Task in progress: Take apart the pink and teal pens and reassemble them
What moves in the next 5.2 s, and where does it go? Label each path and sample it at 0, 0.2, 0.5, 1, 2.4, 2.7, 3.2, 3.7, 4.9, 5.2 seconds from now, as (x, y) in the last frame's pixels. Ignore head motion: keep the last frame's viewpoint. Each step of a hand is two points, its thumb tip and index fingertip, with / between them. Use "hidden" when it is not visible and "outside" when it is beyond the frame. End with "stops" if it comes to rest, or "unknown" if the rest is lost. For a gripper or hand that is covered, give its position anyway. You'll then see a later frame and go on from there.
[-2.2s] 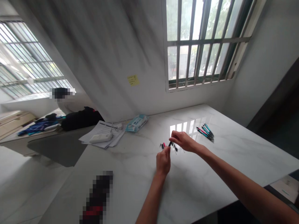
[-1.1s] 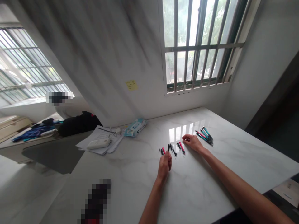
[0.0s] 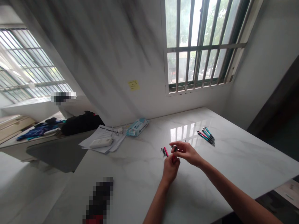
pink pen barrel: (174, 159) (174, 159) (173, 158) (173, 157) (170, 156) (170, 155) (174, 157) (165, 152) (175, 152) (185, 143)
black pen grip: (173, 151) (174, 151) (173, 150) (174, 145) (188, 140) stops
thin ink refill: hidden hidden hidden (174, 151) (170, 147) (169, 146) (175, 148) (180, 161) (193, 143) (193, 144)
left hand: (179, 161)/(177, 163) (178, 160)/(175, 163) (179, 160)/(173, 163) (180, 158)/(172, 162) (178, 155)/(171, 160) (177, 154)/(170, 159) (182, 157)/(176, 160) (173, 151)/(173, 153) (179, 151)/(179, 152) (185, 145)/(186, 144)
right hand: (173, 155)/(169, 146) (173, 154)/(171, 146) (173, 153)/(171, 146) (174, 146)/(172, 140) (186, 140)/(185, 140) (187, 140)/(186, 139) (176, 146)/(174, 147) (176, 156)/(174, 156) (195, 141)/(192, 142) (194, 142)/(191, 142)

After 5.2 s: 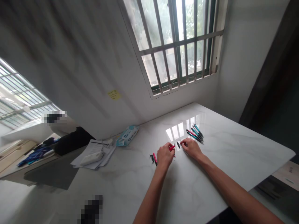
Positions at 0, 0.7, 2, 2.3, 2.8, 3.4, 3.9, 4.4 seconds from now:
pink pen barrel: (172, 147) (173, 142) (167, 149) (170, 150) (176, 150) (184, 145) stops
left hand: (173, 150)/(173, 149) (171, 144)/(171, 144) (167, 148)/(167, 144) (165, 151)/(163, 150) (174, 154)/(173, 153) (173, 153)/(171, 154) (177, 151)/(178, 150) (176, 149)/(177, 147)
right hand: (183, 144)/(181, 145) (181, 144)/(180, 144) (168, 156)/(172, 155) (171, 150)/(172, 148) (175, 144)/(173, 140) (184, 145)/(180, 146) (182, 144)/(180, 145) (182, 146)/(179, 145)

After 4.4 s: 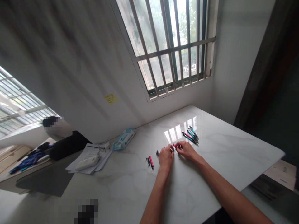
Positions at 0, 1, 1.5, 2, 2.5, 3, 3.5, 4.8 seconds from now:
pink pen barrel: (177, 147) (167, 154) stops
bunch of pens: (191, 136) (190, 134) (177, 135) (161, 140) stops
teal pen barrel: hidden hidden hidden hidden (162, 133) (163, 165) (168, 168) (165, 173)
black pen grip: hidden hidden hidden hidden (157, 135) (166, 162) (171, 165) (166, 164)
left hand: (172, 152)/(173, 149) (157, 165)/(158, 176) (157, 166)/(159, 177) (156, 166)/(158, 177) (155, 166)/(158, 171) (164, 167)/(165, 163) (168, 167)/(172, 168) (164, 166)/(169, 170)
right hand: (177, 148)/(175, 148) (192, 138)/(191, 135) (183, 138)/(180, 136) (168, 136)/(167, 135) (166, 133)/(165, 132) (167, 159)/(169, 159) (171, 162)/(172, 160) (171, 148)/(171, 145)

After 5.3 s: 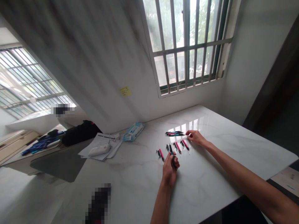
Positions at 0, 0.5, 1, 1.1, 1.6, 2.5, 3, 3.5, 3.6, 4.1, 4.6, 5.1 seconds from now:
teal pen barrel: (173, 157) (178, 159) (178, 160) (179, 161) (178, 160) (177, 161) (176, 161) (176, 161) (175, 161) (175, 160) (176, 160) (168, 158)
black pen grip: (171, 151) (174, 151) (178, 152) (179, 152) (178, 152) (177, 150) (180, 130) (191, 136) (191, 136) stops
thin ink refill: hidden hidden hidden hidden hidden hidden (177, 152) (175, 152) (175, 152) (174, 152) (178, 150) (181, 157)
left hand: (173, 154)/(174, 154) (182, 157)/(183, 159) (184, 158)/(183, 158) (186, 161)/(184, 158) (185, 164)/(183, 158) (184, 164)/(181, 163) (184, 162)/(178, 164) (182, 162)/(177, 164) (182, 162)/(176, 164) (182, 161)/(176, 164) (183, 160)/(180, 162) (177, 155)/(175, 154)
right hand: (188, 137)/(186, 136) (174, 153)/(184, 157) (178, 154)/(175, 152) (177, 154)/(173, 150) (177, 155)/(173, 148) (177, 152)/(174, 145) (180, 135)/(179, 129) (192, 138)/(190, 136) (191, 138)/(190, 137) (189, 137)/(188, 137) (180, 147)/(179, 149) (177, 157)/(176, 157)

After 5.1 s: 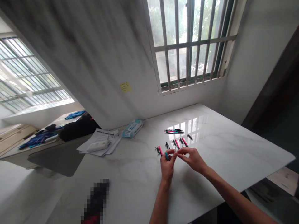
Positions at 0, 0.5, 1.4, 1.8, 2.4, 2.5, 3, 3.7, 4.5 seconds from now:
teal pen barrel: (167, 156) (163, 156) (187, 134) (188, 133) (185, 146) (182, 150) (178, 162) (184, 161) (197, 135)
thin ink refill: (180, 155) (195, 136) (193, 139) (193, 138) (195, 140) (195, 140) (197, 143) stops
left hand: (176, 152)/(174, 152) (172, 151)/(170, 151) (188, 138)/(188, 138) (189, 136)/(187, 135) (182, 136)/(185, 136) (177, 141)/(181, 140) (171, 159)/(168, 157) (181, 164)/(178, 162) (182, 166)/(181, 166)
right hand: (176, 155)/(175, 155) (194, 136)/(193, 134) (194, 137)/(192, 137) (194, 136)/(192, 136) (193, 135)/(190, 136) (187, 146)/(185, 145) (183, 165)/(181, 164) (179, 153)/(178, 155) (195, 135)/(195, 135)

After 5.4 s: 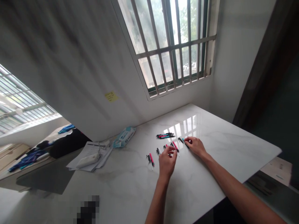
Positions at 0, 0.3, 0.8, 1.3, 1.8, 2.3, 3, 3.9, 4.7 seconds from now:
blue pen with black grip: hidden hidden hidden hidden hidden (167, 133) (165, 134) (171, 180) (171, 182)
left hand: (177, 151)/(177, 151) (181, 146)/(183, 145) (181, 144)/(184, 143) (176, 142)/(178, 138) (175, 139)/(176, 136) (164, 135)/(165, 135) (163, 137)/(164, 137) (169, 183)/(171, 189) (169, 184)/(172, 197)
right hand: (186, 141)/(185, 142) (185, 140)/(183, 141) (185, 139)/(184, 140) (185, 139)/(184, 141) (185, 139)/(184, 140) (185, 138)/(185, 140) (185, 137)/(185, 141) (168, 169)/(181, 176) (172, 176)/(172, 175)

